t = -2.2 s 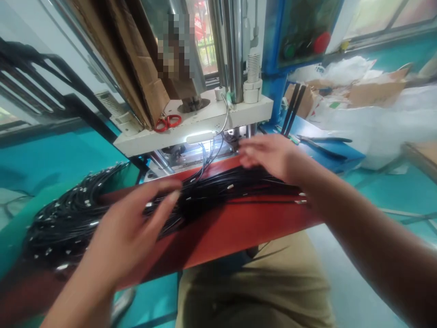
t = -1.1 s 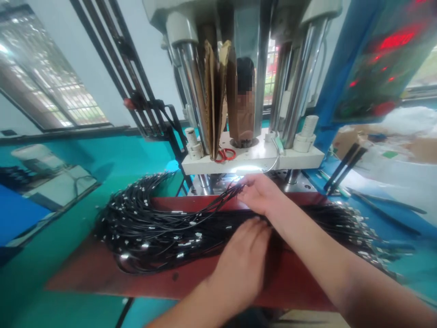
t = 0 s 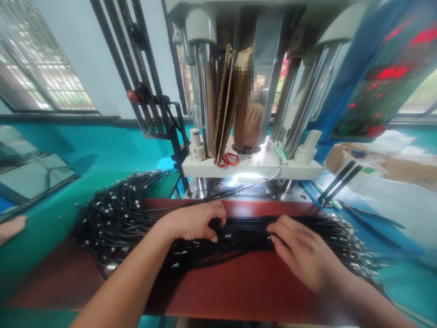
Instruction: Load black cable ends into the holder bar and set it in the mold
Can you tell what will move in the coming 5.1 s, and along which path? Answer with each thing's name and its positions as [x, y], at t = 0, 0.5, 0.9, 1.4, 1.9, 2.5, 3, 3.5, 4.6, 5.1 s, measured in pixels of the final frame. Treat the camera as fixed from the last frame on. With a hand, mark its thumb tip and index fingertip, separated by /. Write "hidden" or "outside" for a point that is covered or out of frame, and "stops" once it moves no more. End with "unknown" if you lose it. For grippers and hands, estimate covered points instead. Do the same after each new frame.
handful of black cables with metal tips: hidden hidden hidden [248, 218] [237, 218] [239, 213] stops
left hand: [216, 242]/[224, 231] [224, 224]/[230, 218] [224, 228]/[227, 219] [223, 239]/[226, 221] [224, 229]/[226, 217] [224, 227]/[227, 219] [226, 229]/[226, 218] [227, 230]/[226, 219] [227, 220]/[225, 220] [227, 225]/[226, 219]
right hand: [278, 237]/[269, 234] [262, 254]/[259, 246] [261, 252]/[253, 254] [277, 219]/[269, 223] [257, 216]/[255, 216] [255, 221]/[254, 216] [255, 220]/[259, 215] [253, 210]/[256, 210] [253, 213]/[256, 214] [253, 223]/[254, 217]

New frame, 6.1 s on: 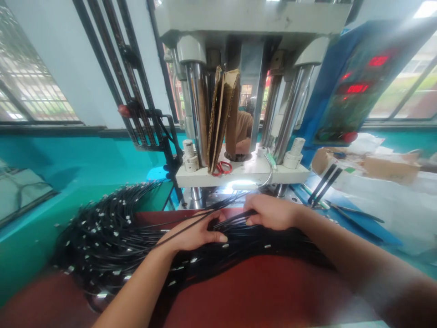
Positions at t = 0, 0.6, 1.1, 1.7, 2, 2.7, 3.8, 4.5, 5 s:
metal holder bar: hidden hidden hidden hidden hidden hidden [291, 243] [281, 240] [274, 235]
handful of black cables with metal tips: [235, 220] [236, 222] [252, 213] [287, 264] [283, 247] [269, 253] [256, 256] [271, 271] [271, 269]
left hand: [226, 238]/[223, 226] [223, 231]/[225, 225] [226, 230]/[224, 227] [315, 265]/[311, 265] [295, 266]/[293, 253] [276, 254]/[274, 245] [272, 251]/[280, 260] [297, 277]/[296, 295] [297, 276]/[298, 295]
right hand: [249, 222]/[249, 219] [255, 229]/[256, 228] [296, 210]/[290, 210] [287, 247]/[262, 234] [304, 186]/[293, 175] [255, 203]/[255, 202] [306, 249]/[290, 241] [298, 252]/[283, 240] [294, 257]/[281, 242]

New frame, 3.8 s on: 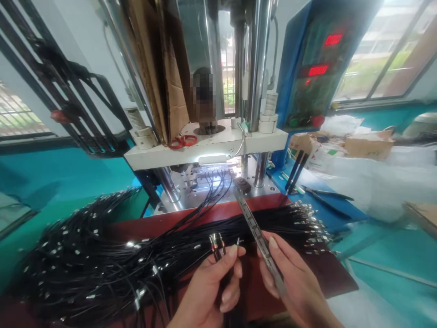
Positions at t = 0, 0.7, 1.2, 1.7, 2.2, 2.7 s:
metal holder bar: [258, 236] [249, 235] [243, 230] [260, 244] stops
handful of black cables with metal tips: [220, 255] [238, 268] [238, 266] [235, 265] [235, 260] [233, 262]
left hand: [236, 248]/[244, 256] [261, 270]/[262, 287] [261, 269]/[262, 288] [243, 272]/[247, 258] [247, 260]/[247, 257] [247, 257]/[247, 255]
right hand: [270, 241]/[259, 234] [263, 245]/[253, 234] [259, 250]/[251, 236] [274, 248]/[263, 239] stops

